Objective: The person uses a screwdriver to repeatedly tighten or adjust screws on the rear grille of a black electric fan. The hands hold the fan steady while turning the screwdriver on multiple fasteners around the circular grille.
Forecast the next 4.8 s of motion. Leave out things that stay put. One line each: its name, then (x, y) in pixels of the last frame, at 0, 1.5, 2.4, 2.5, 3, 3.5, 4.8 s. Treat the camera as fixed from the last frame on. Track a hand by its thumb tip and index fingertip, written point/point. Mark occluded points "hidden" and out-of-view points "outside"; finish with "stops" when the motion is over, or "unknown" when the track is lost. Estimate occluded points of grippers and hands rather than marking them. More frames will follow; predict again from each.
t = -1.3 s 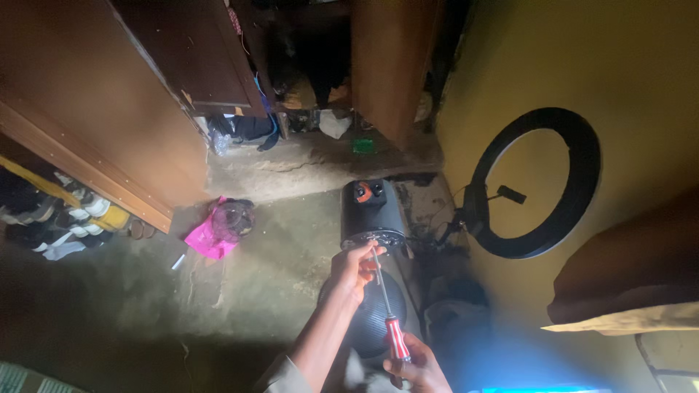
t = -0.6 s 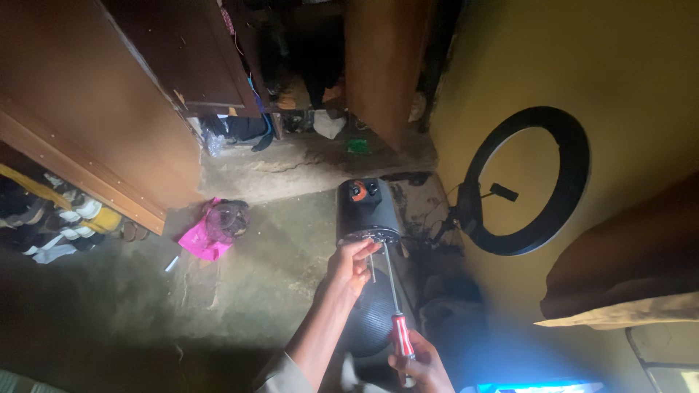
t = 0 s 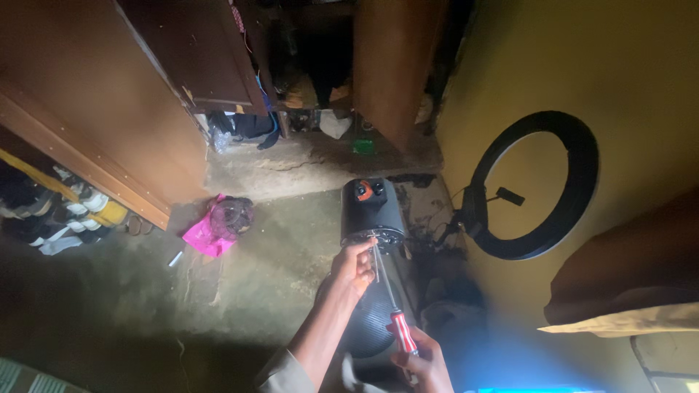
red-handled screwdriver: (398, 317) (380, 291) (361, 304) stops
black electric fan with bare motor head: (371, 213) (385, 231) stops
left hand: (373, 240)/(366, 244) (380, 278)/(383, 279) (381, 295)/(383, 296) (381, 295)/(383, 296) (383, 291)/(381, 297) (389, 293)/(390, 294) (386, 292)/(388, 292)
right hand: (397, 361)/(391, 333) (382, 318)/(382, 305) (387, 259)/(381, 260) (388, 262)/(382, 262) (389, 257)/(384, 258) (393, 262)/(388, 260) (390, 258)/(389, 264)

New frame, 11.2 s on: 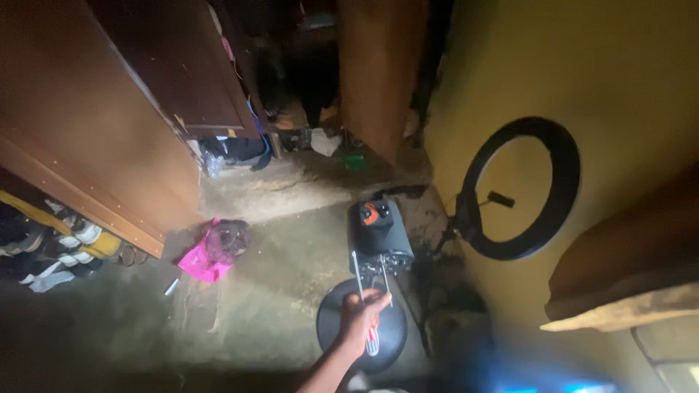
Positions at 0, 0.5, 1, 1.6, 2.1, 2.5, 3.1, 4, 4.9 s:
red-handled screwdriver: (365, 309) (363, 310) (384, 336) (412, 350) (409, 352) (409, 350) (406, 343) (403, 334) (407, 337)
left hand: (389, 297)/(387, 302) (384, 294)/(382, 306) (384, 304)/(411, 303) (405, 308)/(415, 304) (394, 310)/(401, 302) (392, 307)/(400, 300) (391, 301)/(398, 292) (387, 299)/(399, 302) (398, 286)/(396, 295)
right hand: (432, 367)/(428, 344) (414, 384)/(407, 343) (398, 364)/(391, 334) (424, 379)/(411, 367) (433, 382)/(422, 373) (433, 382)/(424, 370) (422, 373)/(406, 364) (422, 362)/(399, 359) (424, 363)/(399, 356)

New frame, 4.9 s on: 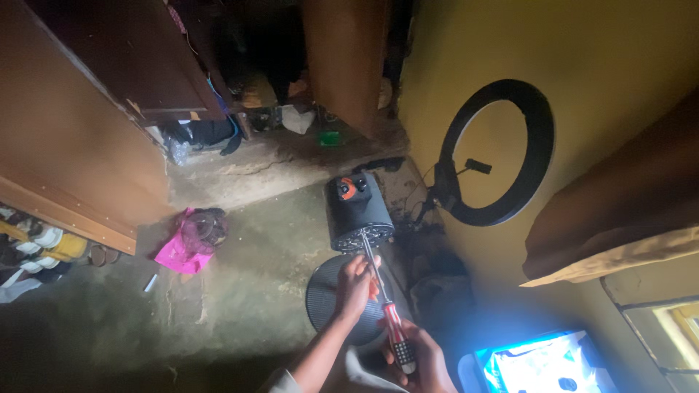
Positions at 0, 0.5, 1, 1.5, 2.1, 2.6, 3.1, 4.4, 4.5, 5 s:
red-handled screwdriver: (389, 307) (398, 298) (402, 295) (397, 288) (398, 281) (397, 279) (397, 282) (395, 275) (396, 277) (402, 286)
black electric fan with bare motor head: (358, 210) (356, 209) (358, 210) (354, 206) (351, 201) stops
left hand: (379, 259)/(377, 267) (373, 258)/(377, 262) (376, 258)/(377, 267) (373, 252)/(376, 258) (371, 248)/(355, 238) (351, 234)/(355, 228) (352, 226)/(353, 227) (355, 218)/(357, 220) (357, 219)/(360, 220) (353, 224)/(356, 227)
right hand: (406, 329)/(383, 326) (414, 323)/(416, 308) (414, 338)/(428, 324) (407, 327)/(419, 318) (411, 319)/(428, 304) (406, 320)/(410, 308) (409, 321)/(414, 301) (405, 313)/(407, 299) (406, 319)/(402, 309) (414, 330)/(415, 323)

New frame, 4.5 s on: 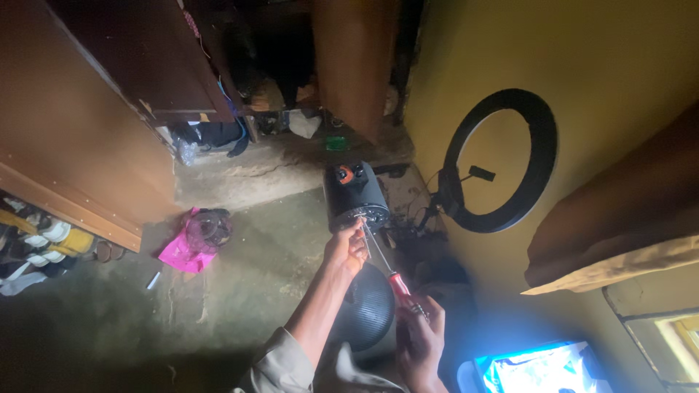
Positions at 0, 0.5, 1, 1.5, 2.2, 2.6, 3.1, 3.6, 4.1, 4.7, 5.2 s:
red-handled screwdriver: (394, 277) (400, 287) (405, 307) (399, 312) (399, 308) (401, 309) (399, 306) (397, 299) (395, 298) (399, 305) (397, 297)
black electric fan with bare motor head: (355, 196) (356, 199) (354, 211) (357, 217) (360, 214) (361, 214) (358, 212) (356, 209) (357, 210) (358, 213) (354, 208)
left hand: (358, 220)/(361, 221) (355, 224)/(357, 227) (352, 262)/(364, 259) (363, 267)/(380, 256) (367, 251)/(384, 252) (365, 252)/(384, 252) (363, 251)/(382, 250) (364, 248)/(376, 248) (366, 249)/(380, 250) (366, 253)/(379, 253) (364, 248)/(376, 248)
right hand: (403, 319)/(400, 309) (412, 330)/(412, 323) (433, 328)/(416, 315) (425, 334)/(405, 321) (421, 334)/(404, 319) (422, 331)/(405, 318) (416, 332)/(406, 317) (414, 321)/(395, 318) (405, 316)/(391, 303) (416, 319)/(396, 311) (416, 318)/(399, 313)

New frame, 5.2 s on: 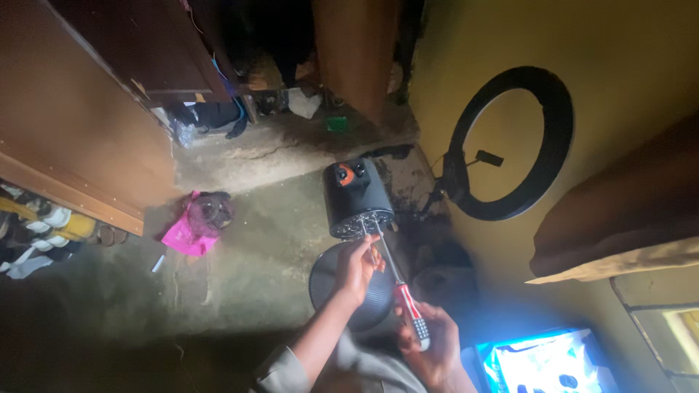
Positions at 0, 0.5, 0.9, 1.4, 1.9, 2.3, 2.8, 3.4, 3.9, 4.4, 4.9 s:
red-handled screwdriver: (401, 287) (402, 288) (401, 286) (382, 286) (384, 286) (389, 285) (389, 290) (392, 290) (388, 292) (390, 288) (395, 287)
left hand: (367, 237)/(380, 238) (363, 239)/(375, 239) (362, 237)/(372, 235) (373, 234)/(374, 238) (373, 234)/(372, 240) (379, 237)/(376, 245) (375, 239)/(376, 244) (383, 245)/(379, 250) (380, 243)/(373, 244) (352, 226)/(367, 228) (355, 229)/(372, 227)
right hand: (421, 308)/(403, 303) (415, 311)/(411, 287) (402, 320)/(404, 285) (409, 319)/(384, 298) (405, 322)/(383, 306) (409, 315)/(384, 306) (405, 312)/(386, 301) (398, 312)/(389, 295) (404, 313)/(387, 299) (405, 316)/(389, 301) (411, 310)/(389, 300)

